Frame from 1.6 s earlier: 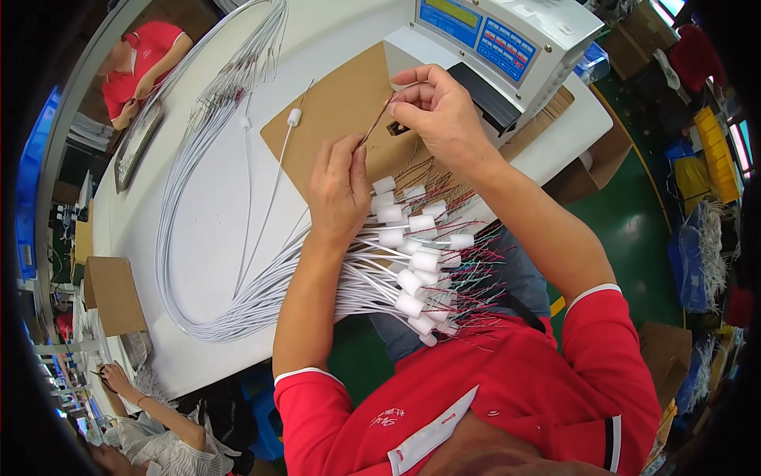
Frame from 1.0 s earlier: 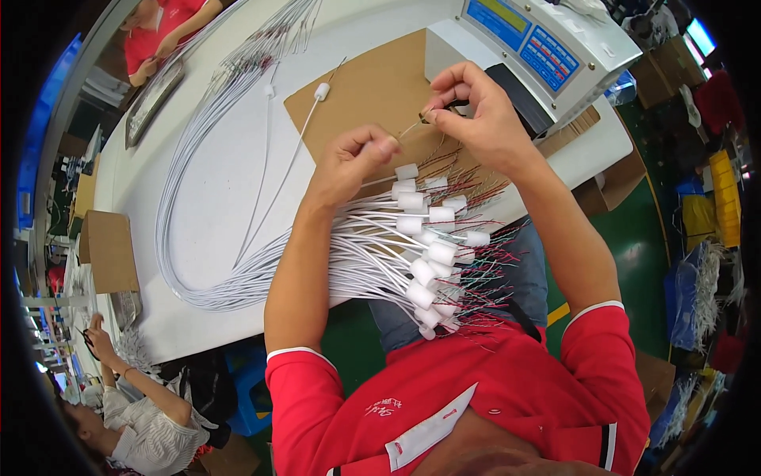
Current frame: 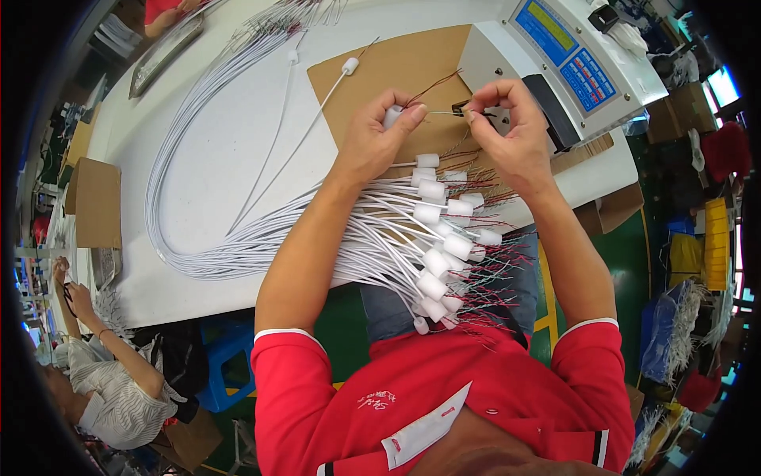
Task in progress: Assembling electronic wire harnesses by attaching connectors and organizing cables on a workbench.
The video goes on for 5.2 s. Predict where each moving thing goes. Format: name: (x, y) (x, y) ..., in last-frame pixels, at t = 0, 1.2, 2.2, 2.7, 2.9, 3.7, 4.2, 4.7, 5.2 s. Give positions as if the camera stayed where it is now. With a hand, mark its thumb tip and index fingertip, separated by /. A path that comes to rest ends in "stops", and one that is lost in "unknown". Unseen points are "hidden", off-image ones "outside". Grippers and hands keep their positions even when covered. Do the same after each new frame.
white cable with cylindrical end and thin wires: (394, 117) (403, 129) (393, 128) (388, 126) (392, 125) (403, 118) (399, 119) (399, 127) (406, 120)
left hand: (425, 113)/(417, 110) (422, 122)/(421, 115) (418, 122)/(416, 118) (414, 116)/(412, 114) (416, 115)/(414, 115) (420, 110)/(414, 117) (408, 103)/(411, 106) (413, 98)/(415, 106) (417, 111)/(418, 117)
right hand: (471, 115)/(477, 96) (429, 107)/(435, 74) (492, 100)/(486, 96) (490, 105)/(488, 100) (489, 103)/(491, 75) (491, 98)/(493, 70) (486, 105)/(491, 77) (488, 116)/(489, 88) (490, 105)/(486, 104)

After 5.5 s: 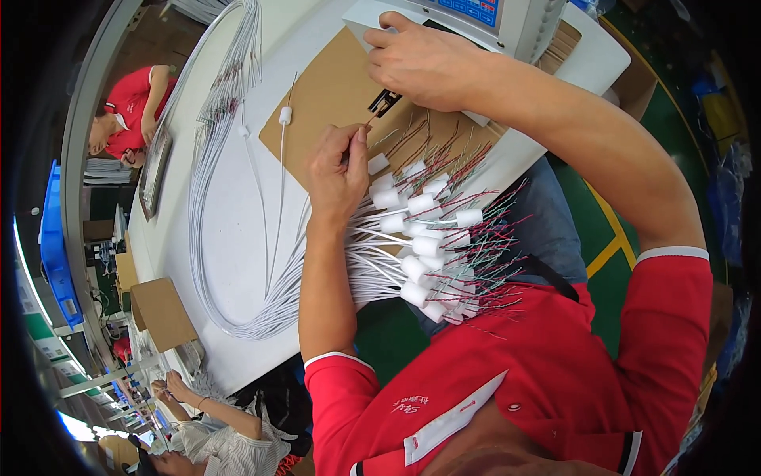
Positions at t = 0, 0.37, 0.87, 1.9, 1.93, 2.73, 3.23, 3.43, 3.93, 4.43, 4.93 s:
white cable with cylindrical end and thin wires: (353, 140) (355, 138) (382, 148) (385, 110) (385, 108) (386, 97) (366, 110) (365, 110) (365, 111) (366, 114) (367, 121)
left hand: (361, 133)/(364, 130) (363, 134)/(365, 129) (377, 132)/(379, 122) (379, 123)/(372, 124) (379, 123)/(372, 124) (378, 119)/(372, 124) (375, 114)/(371, 116) (378, 112)/(373, 114) (376, 114)/(372, 115) stops
right hand: (403, 78)/(401, 75) (403, 78)/(401, 74) (443, 83)/(422, 68) (403, 77)/(387, 65) (403, 76)/(387, 64) (408, 58)/(397, 46) (427, 24)/(417, 16) (435, 32)/(420, 26) (435, 37)/(421, 29) (439, 41)/(423, 32) (439, 43)/(422, 34)

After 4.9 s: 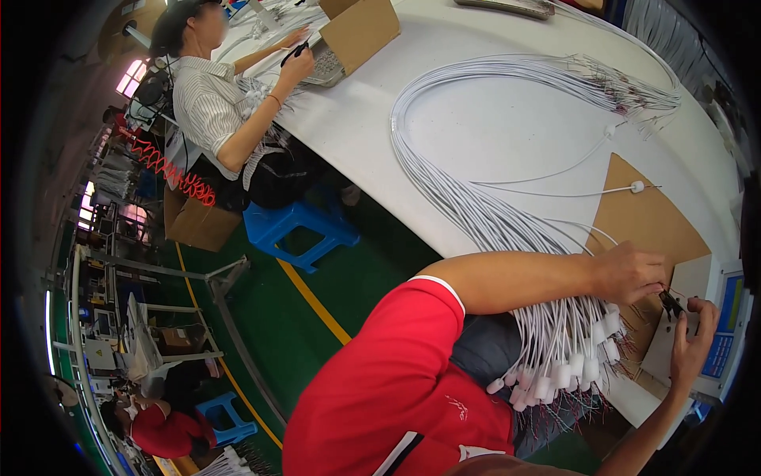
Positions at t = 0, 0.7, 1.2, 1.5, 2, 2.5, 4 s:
white cable with cylindrical end and thin wires: (654, 284) (655, 285) (656, 293) (653, 293) (654, 296) (656, 294) (634, 269)
left hand: (657, 293)/(654, 286) (654, 297)/(654, 288) (652, 304)/(651, 293) (652, 305)/(653, 293) (650, 301)/(649, 292) (652, 299)/(649, 291) (638, 274)/(646, 274)
right hand: (687, 319)/(694, 308) (679, 318)/(692, 290) (666, 310)/(670, 295) (669, 309)/(670, 300) (670, 311)/(673, 309) (682, 319)/(686, 315) (671, 304)/(671, 297)

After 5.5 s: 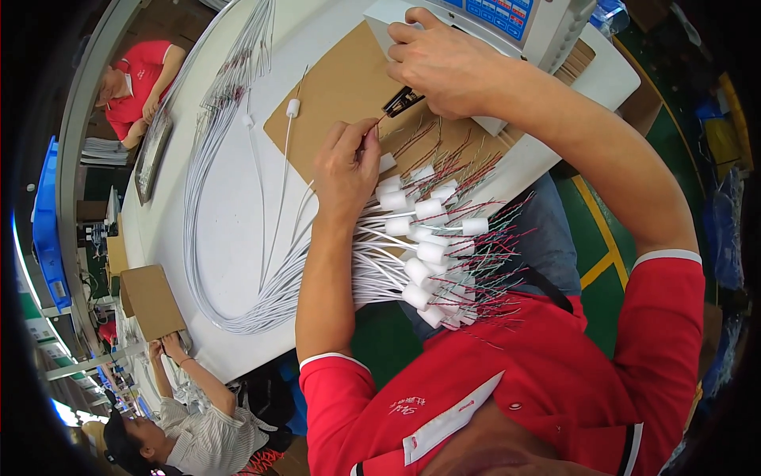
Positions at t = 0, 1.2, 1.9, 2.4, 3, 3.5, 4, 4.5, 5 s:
white cable with cylindrical end and thin wires: (361, 143) (353, 158) (359, 160) (379, 179) (381, 180) (381, 180) hidden hidden hidden
white cable with cylindrical end and thin wires: (293, 108) (293, 108) (293, 108) (293, 108) (291, 112) (325, 106) (376, 143) (367, 146) (366, 144)
left hand: (373, 131)/(374, 122) (370, 156)/(365, 147) (364, 168)/(357, 152) (377, 186)/(376, 165) (302, 155)/(293, 147) (329, 140)/(292, 111) (386, 149)/(362, 118) (379, 143)/(363, 120) (380, 143)/(362, 122)
right hand: (431, 81)/(425, 78) (421, 91)/(411, 62) (428, 82)/(416, 68) (423, 80)/(419, 76) (433, 97)/(412, 72) (410, 102)/(393, 74) (396, 121)/(393, 109) (420, 102)/(416, 71) (412, 106)/(407, 74)

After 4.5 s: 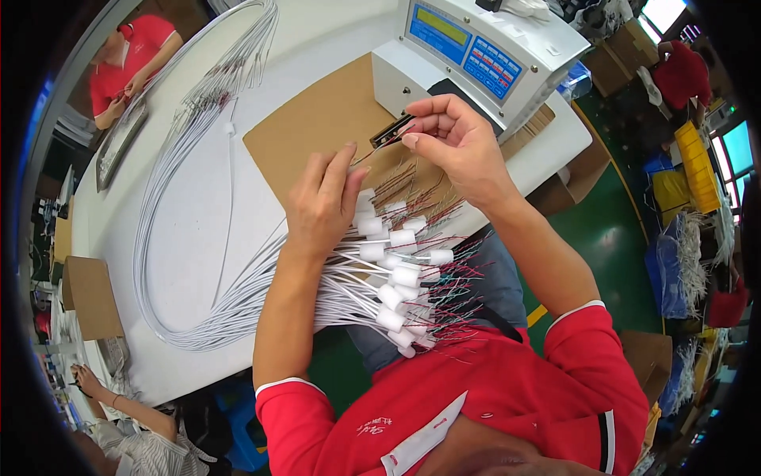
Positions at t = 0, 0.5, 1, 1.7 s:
left hand: (362, 169)/(353, 145) (363, 169)/(352, 147) (364, 172)/(359, 155) (352, 171)/(358, 178)
right hand: (409, 137)/(409, 110) (401, 140)/(400, 112) (398, 129)/(403, 106) (400, 149)/(397, 129)

